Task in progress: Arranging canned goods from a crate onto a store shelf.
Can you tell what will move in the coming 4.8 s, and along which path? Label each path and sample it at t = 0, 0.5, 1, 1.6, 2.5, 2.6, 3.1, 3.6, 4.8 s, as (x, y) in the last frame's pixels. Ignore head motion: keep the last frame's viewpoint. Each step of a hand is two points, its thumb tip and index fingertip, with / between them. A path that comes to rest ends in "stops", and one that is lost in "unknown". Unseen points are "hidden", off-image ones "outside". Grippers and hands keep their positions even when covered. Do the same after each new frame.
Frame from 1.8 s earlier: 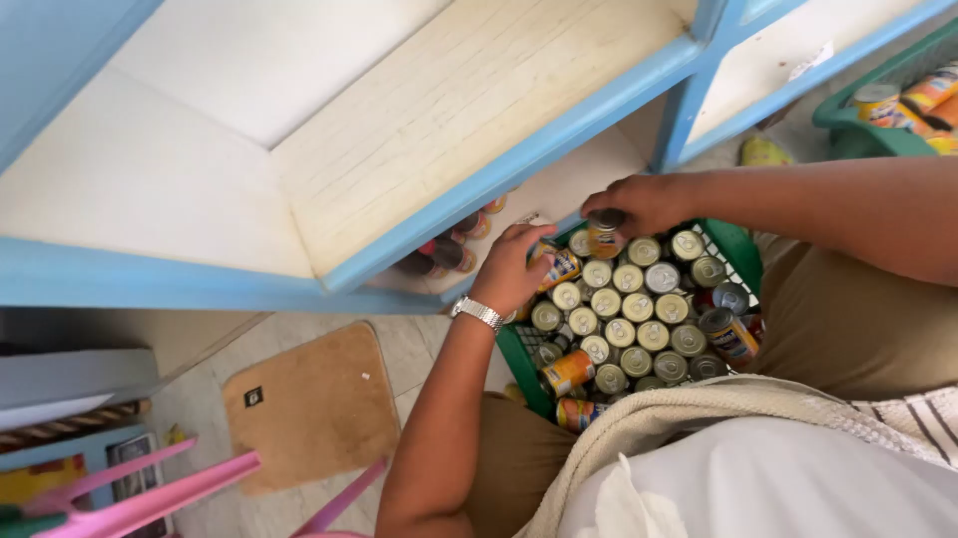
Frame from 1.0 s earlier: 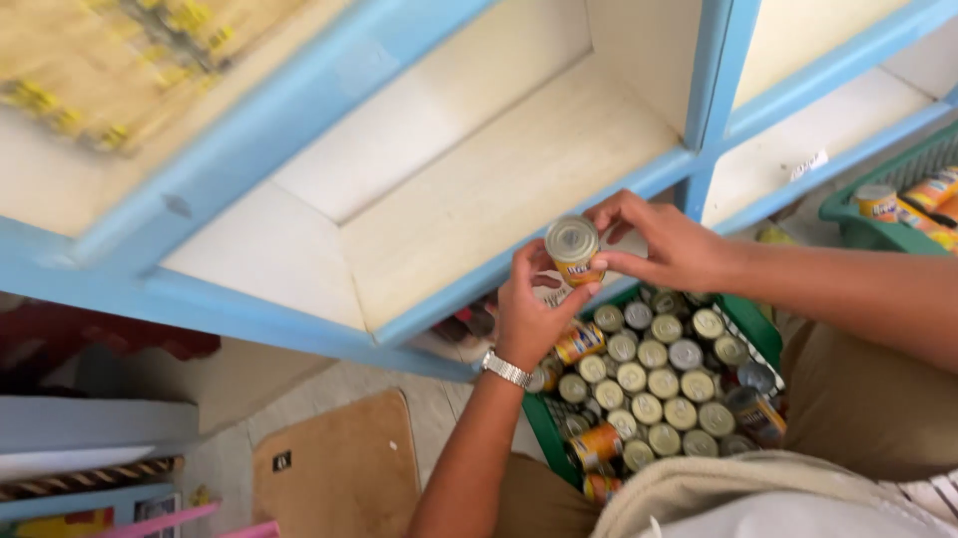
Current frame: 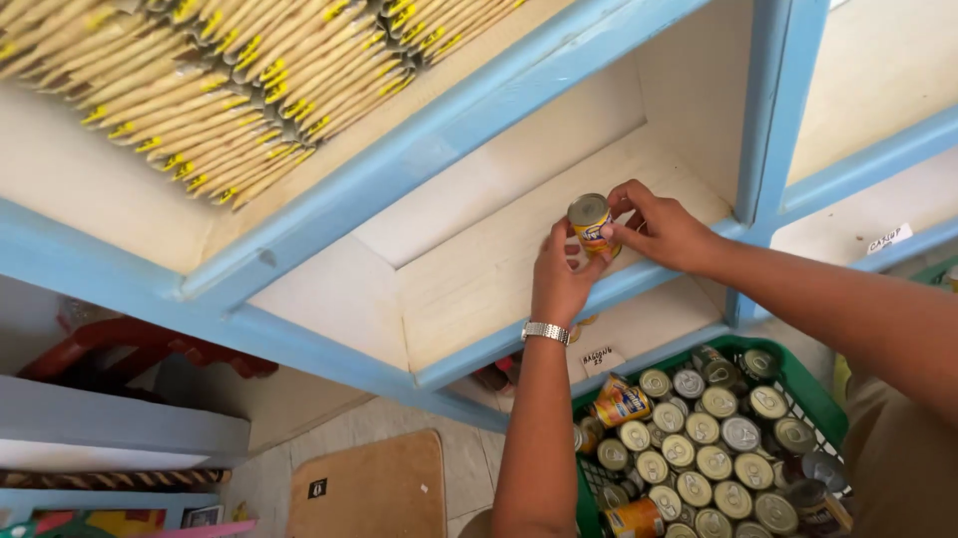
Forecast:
yellow Argentina meat loaf can: (593, 224) (613, 190) (624, 176) (626, 165) (628, 142) (628, 140) (625, 128) (628, 126) (623, 135)
left hand: (610, 258)/(573, 221) (624, 225)/(591, 198) (625, 222)/(605, 192) (628, 222)/(613, 186) (611, 204)/(612, 150) (613, 204)/(613, 151) (619, 200)/(623, 164) (615, 197)/(621, 161) (615, 180)/(620, 152)
right hand: (607, 235)/(614, 208) (623, 220)/(629, 173) (637, 208)/(650, 167) (637, 203)/(648, 163) (627, 203)/(640, 157) (627, 198)/(635, 156) (638, 188)/(626, 152) (638, 193)/(630, 152) (640, 210)/(620, 163)

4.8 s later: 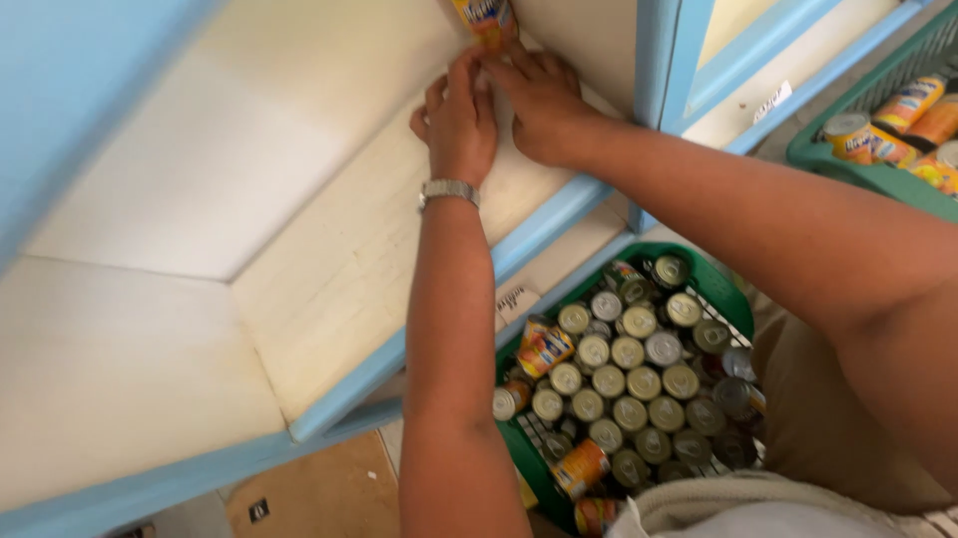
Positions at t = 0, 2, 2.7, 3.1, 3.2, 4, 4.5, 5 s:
yellow Argentina meat loaf can: (485, 18) hidden hidden (459, 15) stops
yellow Argentina meat loaf can: (543, 350) (543, 350) (543, 350) (533, 346) (533, 351) (533, 336) (512, 359) (471, 332)
left hand: (484, 85)/(481, 44) (509, 343)/(515, 325) (528, 367)/(513, 323) (523, 360)/(513, 326) (527, 360)/(515, 327) (520, 338)/(521, 308) (531, 339)/(528, 299) (527, 311)/(482, 261)
right hand: (524, 119)/(486, 59) (481, 99)/(493, 68) (484, 213)/(463, 159) (496, 248)/(474, 196) (515, 277)/(479, 209) (562, 296)/(561, 265) (545, 293)/(518, 264) (534, 261)/(518, 210)

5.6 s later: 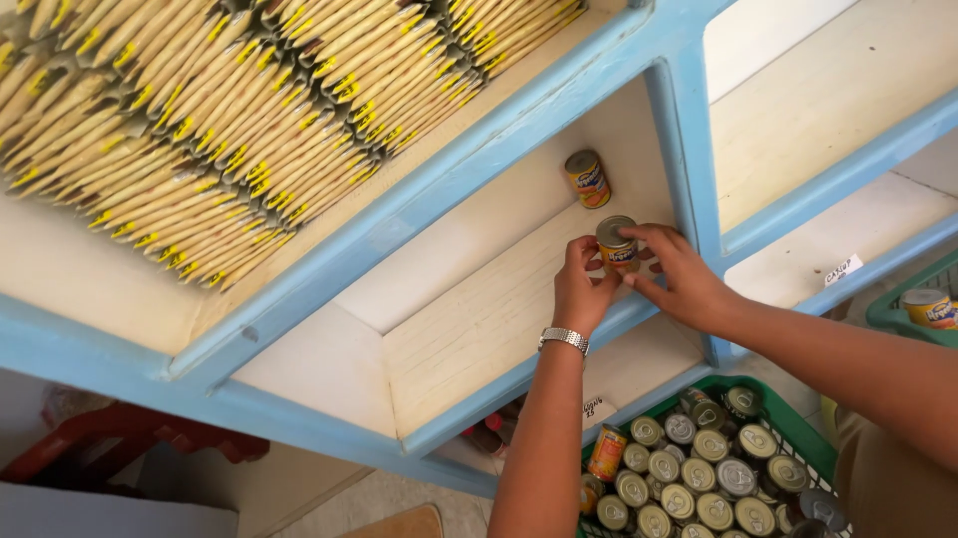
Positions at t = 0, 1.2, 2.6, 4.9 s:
yellow Argentina meat loaf can: (618, 247) (609, 197) (613, 186) hidden
yellow Argentina meat loaf can: (588, 496) hidden hidden (557, 428)
left hand: (622, 269)/(596, 240) (604, 252)/(598, 214) (610, 247)/(602, 196) (560, 453)/(549, 414)
right hand: (630, 279)/(623, 230) (628, 259)/(610, 220) (622, 250)/(617, 212) unknown

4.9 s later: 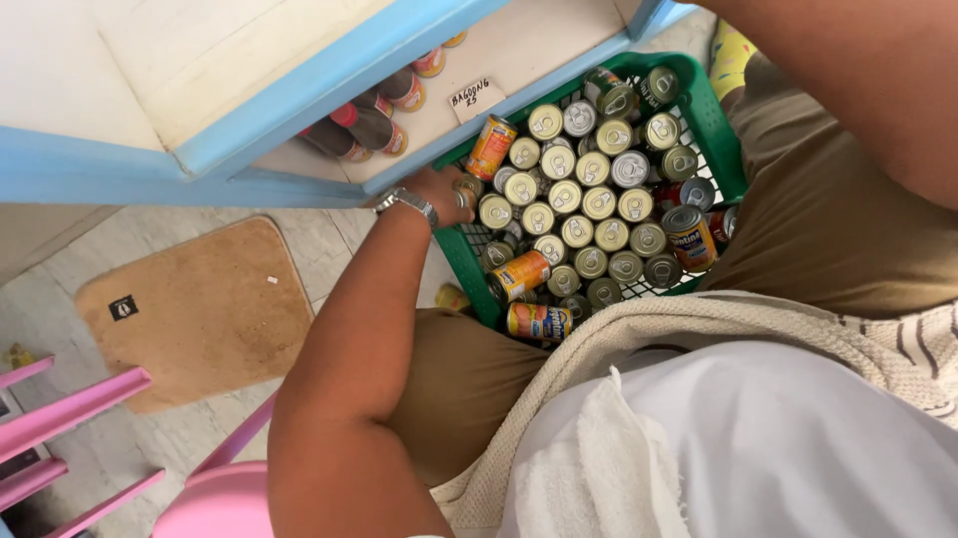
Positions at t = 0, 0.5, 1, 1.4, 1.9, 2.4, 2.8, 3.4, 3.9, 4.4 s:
yellow Argentina meat loaf can: (467, 191) (465, 204) (471, 183) (517, 137) (518, 89) (515, 58) outside outside outside outside
left hand: (470, 220)/(458, 175) (463, 236)/(453, 193) (469, 206)/(455, 164) (499, 155)/(477, 93) (476, 97)/(470, 57) (490, 91)/(472, 47) outside outside outside outside

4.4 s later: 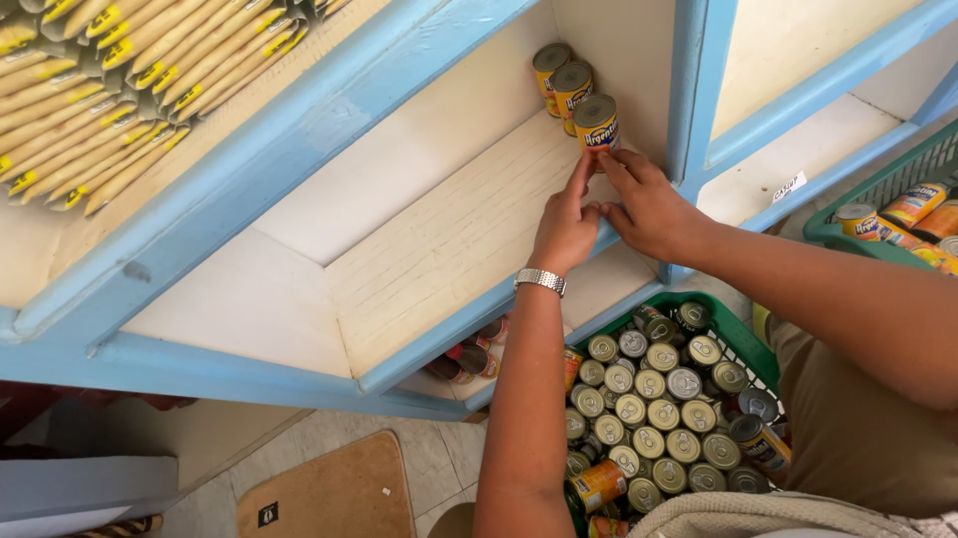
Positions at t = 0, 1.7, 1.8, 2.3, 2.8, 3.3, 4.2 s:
yellow Argentina meat loaf can: (570, 368) hidden (563, 352) (565, 351) (561, 340) (560, 343) (566, 354)
left hand: (595, 204)/(588, 149) (585, 350)/(593, 335) (561, 350)/(571, 334) (548, 359)/(566, 323) (548, 364)/(565, 340) (557, 362)/(567, 333) (558, 380)/(564, 342)

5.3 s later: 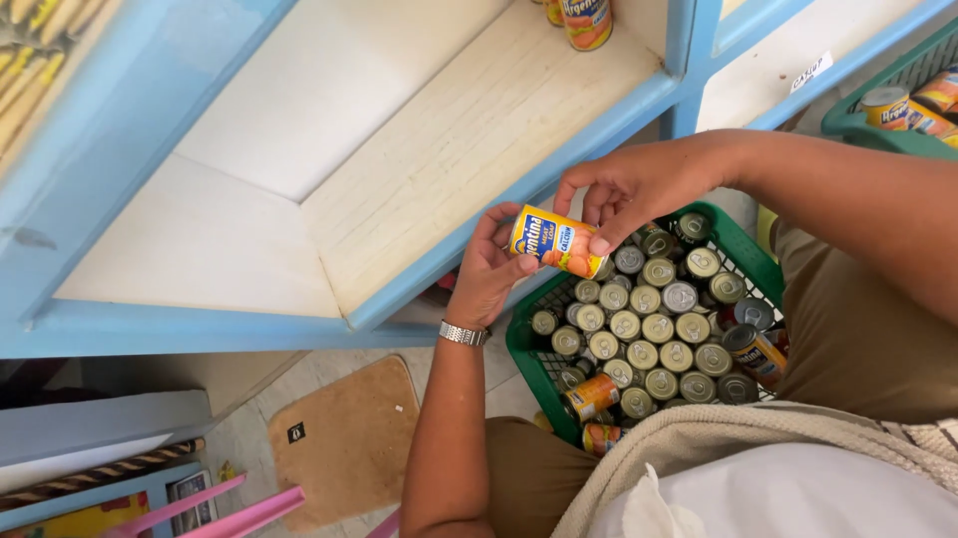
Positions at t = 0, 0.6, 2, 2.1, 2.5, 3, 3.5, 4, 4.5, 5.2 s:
yellow Argentina meat loaf can: (560, 242) (531, 133) (574, 61) (577, 57) (591, 38) (605, 24) (608, 20) hidden hidden hidden
yellow Argentina meat loaf can: (603, 438) (603, 438) (603, 438) (603, 438) (603, 438) (603, 438) (603, 438) (603, 438) (603, 438) (621, 366)
left hand: (536, 260)/(525, 210) (519, 160)/(489, 126) (556, 126)/(552, 80) (561, 117)/(558, 77) (567, 90)/(573, 65) (584, 88)/(585, 57) (594, 89)/(595, 56) (568, 107)/(575, 88) (585, 279)/(595, 307) (628, 379)/(632, 355)
right hand: (599, 254)/(558, 229) (566, 166)/(539, 111) (603, 166)/(606, 82) (602, 167)/(607, 78) (596, 166)/(606, 80) (600, 169)/(609, 72) (604, 166)/(610, 72) (610, 193)/(586, 114) (642, 316)/(598, 297) (656, 297)/(616, 277)

